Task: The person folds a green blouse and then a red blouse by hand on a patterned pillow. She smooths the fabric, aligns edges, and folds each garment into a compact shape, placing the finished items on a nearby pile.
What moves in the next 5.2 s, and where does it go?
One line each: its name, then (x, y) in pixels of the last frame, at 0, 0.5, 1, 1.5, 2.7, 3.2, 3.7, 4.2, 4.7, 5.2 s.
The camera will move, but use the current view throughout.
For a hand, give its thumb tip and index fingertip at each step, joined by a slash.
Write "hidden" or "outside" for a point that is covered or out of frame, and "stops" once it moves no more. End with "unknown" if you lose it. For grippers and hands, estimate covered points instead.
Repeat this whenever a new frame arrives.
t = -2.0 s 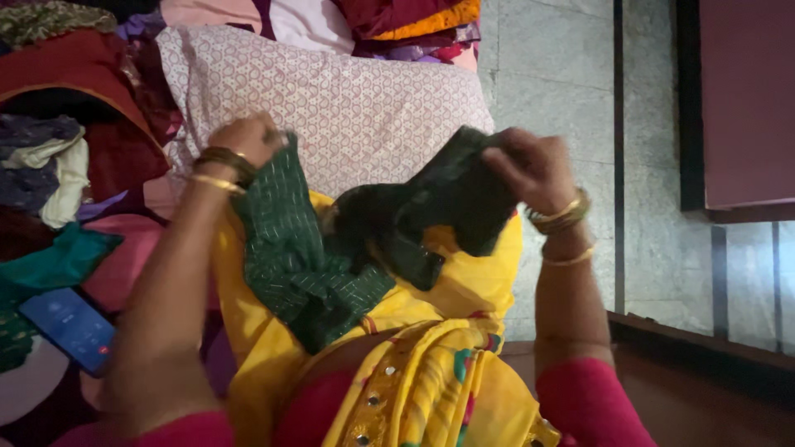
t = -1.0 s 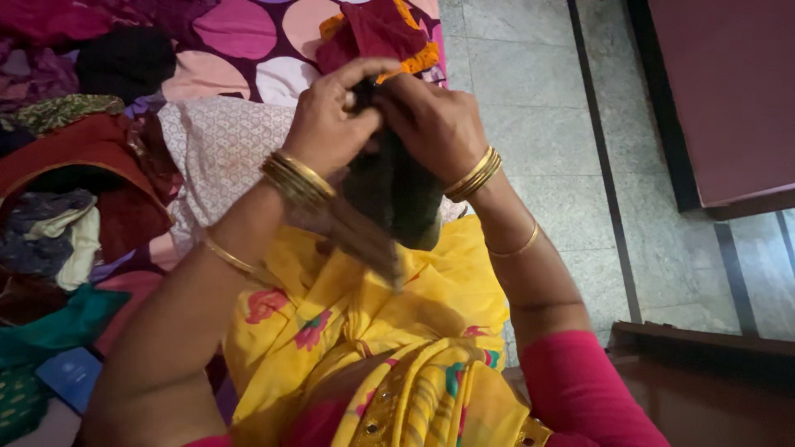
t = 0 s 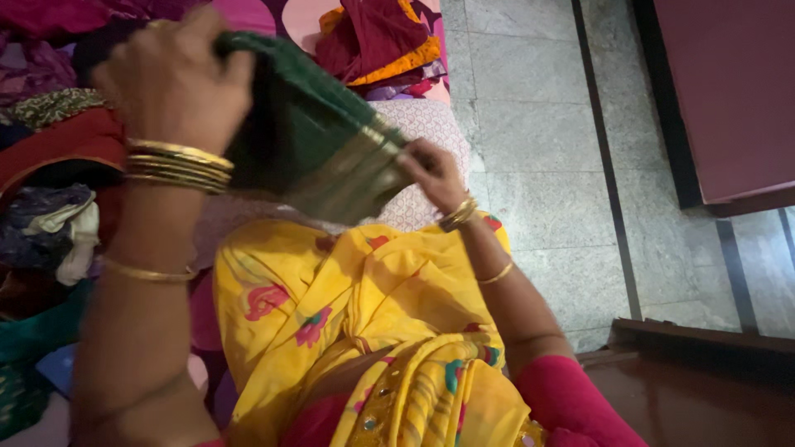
green blouse with gold border: (311, 137) (363, 164) (419, 27) (390, 173) (397, 182) (400, 176) (398, 182) stops
left hand: (231, 45)/(212, 39) (232, 154)/(222, 118) (291, 0)/outside (338, 246)/(345, 241) (360, 97)/(363, 73) (362, 100)/(362, 92) (356, 90)/(346, 72) (381, 151)/(374, 127) (400, 275)/(390, 228) (385, 274)/(382, 252)
right hand: (401, 158)/(399, 158) (527, 133)/(533, 123) outside (487, 256)/(465, 255) (383, 102)/(391, 78) (384, 96)/(382, 84) (392, 100)/(396, 76) (408, 141)/(427, 112) (466, 207)/(469, 201) (468, 221)/(463, 216)

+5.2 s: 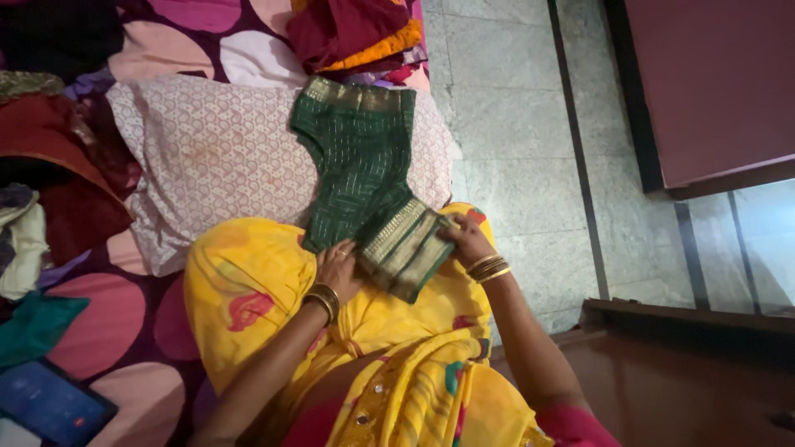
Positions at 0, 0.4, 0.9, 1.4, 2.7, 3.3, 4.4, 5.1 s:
green blouse with gold border: (369, 186) (364, 162) (366, 161) (361, 180) (364, 178) (365, 185) (361, 160) (357, 156)
left hand: (358, 281)/(354, 257) (358, 255)/(343, 240) (355, 226)/(331, 205) (356, 261)/(359, 218) (335, 258)/(351, 238) (332, 261)/(341, 258) (328, 254)/(314, 219) (324, 261)/(314, 220)
right hand: (443, 225)/(438, 220) (419, 140)/(424, 132) (399, 170)/(408, 156) (434, 267)/(431, 260) (444, 278)/(427, 256) (416, 217)/(379, 205) (396, 189)/(403, 182) (350, 179)/(347, 150)

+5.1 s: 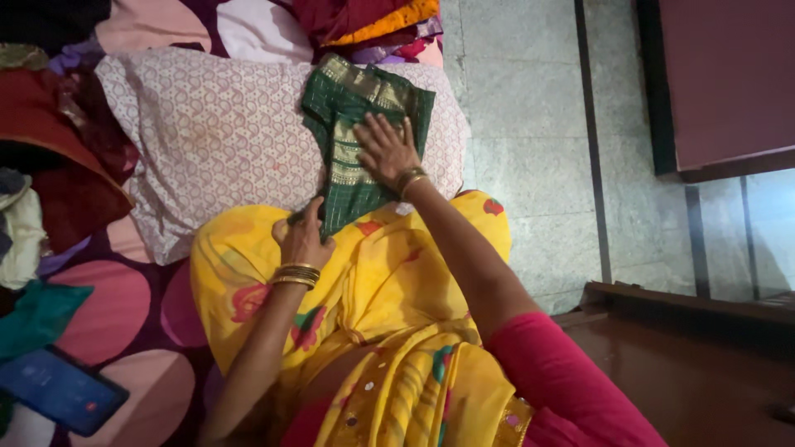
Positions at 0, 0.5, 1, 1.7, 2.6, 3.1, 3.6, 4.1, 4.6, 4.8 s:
green blouse with gold border: (364, 134) (368, 133) (361, 138) (363, 125) (361, 132) (417, 102) outside outside stops
left hand: (329, 241)/(319, 200) (329, 233)/(322, 190) (346, 200)/(315, 164) (387, 166)/(385, 132) (316, 170)/(293, 151) (320, 178)/(309, 163) (315, 175)/(311, 164) (317, 178)/(312, 169) (181, 171)/(170, 160) (133, 181)/(116, 167)
right hand: (356, 158)/(353, 127) (353, 222)/(346, 172) (381, 175)/(382, 176) (362, 168)/(378, 133) (346, 175)/(362, 138) (447, 94)/(440, 97) outside (385, 86)/(364, 40) (354, 177)/(355, 143) (356, 177)/(356, 142)

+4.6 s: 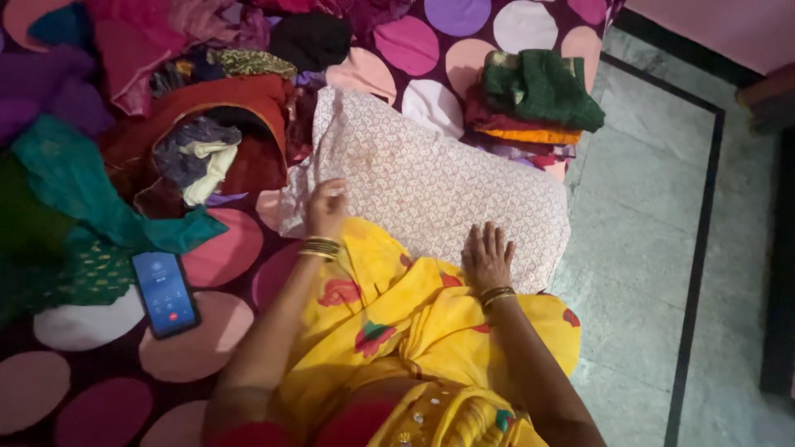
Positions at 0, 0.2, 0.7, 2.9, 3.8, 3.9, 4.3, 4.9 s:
red blouse with gold border: (217, 124) (217, 124) (219, 118) (445, 289) (416, 263) (418, 257) (389, 240) (398, 248)
left hand: (343, 194)/(341, 183) (303, 187)/(298, 174) (291, 154)/(283, 154) (308, 159)/(305, 140) (484, 238)/(492, 230) (476, 236)/(485, 226) (427, 247)/(426, 256) (427, 233)/(406, 199)
right hand: (464, 252)/(477, 225) (465, 252)/(478, 225) (465, 260)/(478, 235) (584, 361)/(576, 336) (454, 353)/(452, 342) (473, 349)/(468, 337) (503, 277)/(545, 239) (580, 266)/(588, 262)

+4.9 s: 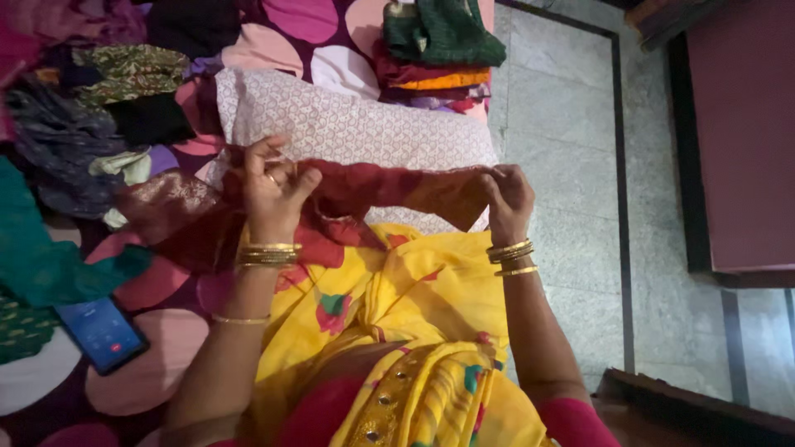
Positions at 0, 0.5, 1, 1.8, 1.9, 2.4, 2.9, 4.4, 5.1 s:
red blouse with gold border: (317, 205) (294, 205) (328, 201) (368, 176) (370, 175) (371, 174) (345, 185) (312, 183) (336, 180)
left hand: (315, 173)/(282, 142) (191, 170)/(178, 169) (278, 125)/(265, 120) (428, 159)/(429, 131) (437, 173)/(433, 143) (381, 131)/(373, 106) (272, 187)/(264, 168) (190, 209)/(191, 206) (278, 133)/(278, 143)
right hand: (485, 177)/(491, 171) (441, 220)/(443, 209) (451, 224)/(457, 221) (419, 155)/(427, 139) (405, 155)/(420, 132) (450, 154)/(469, 134) (445, 176)/(466, 152) (435, 205)/(453, 175) (436, 178)/(449, 171)

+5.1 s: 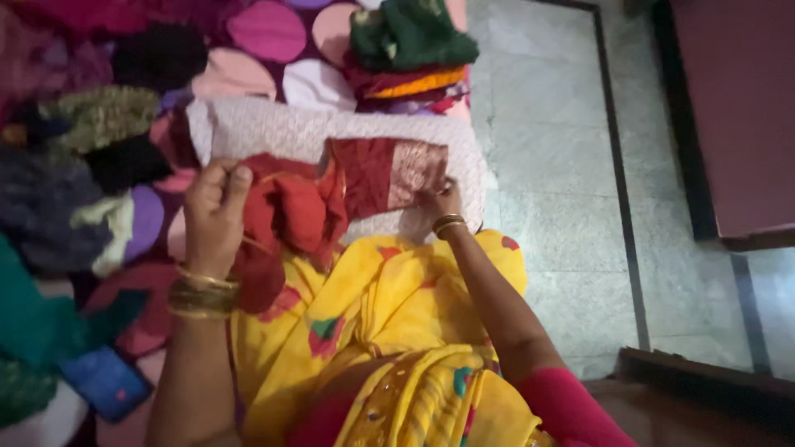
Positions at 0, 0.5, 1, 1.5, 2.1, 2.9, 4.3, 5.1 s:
red blouse with gold border: (317, 199) (369, 142) (349, 137) (355, 143) (359, 173) (351, 194) (383, 201) (372, 162)
left hand: (246, 164)/(248, 174) (289, 68)/(255, 35) (256, 188)/(213, 164) (245, 172)/(238, 161) (271, 221)/(289, 209) (229, 255)/(243, 241) (267, 175)/(260, 166) (333, 152)/(328, 124)
right hand: (420, 184)/(433, 176) (502, 152)/(519, 146) (417, 198)/(427, 192) (470, 193)/(476, 188) (369, 186)/(368, 143) (370, 203)/(361, 176) (418, 146)/(420, 141) (318, 150)/(323, 124)

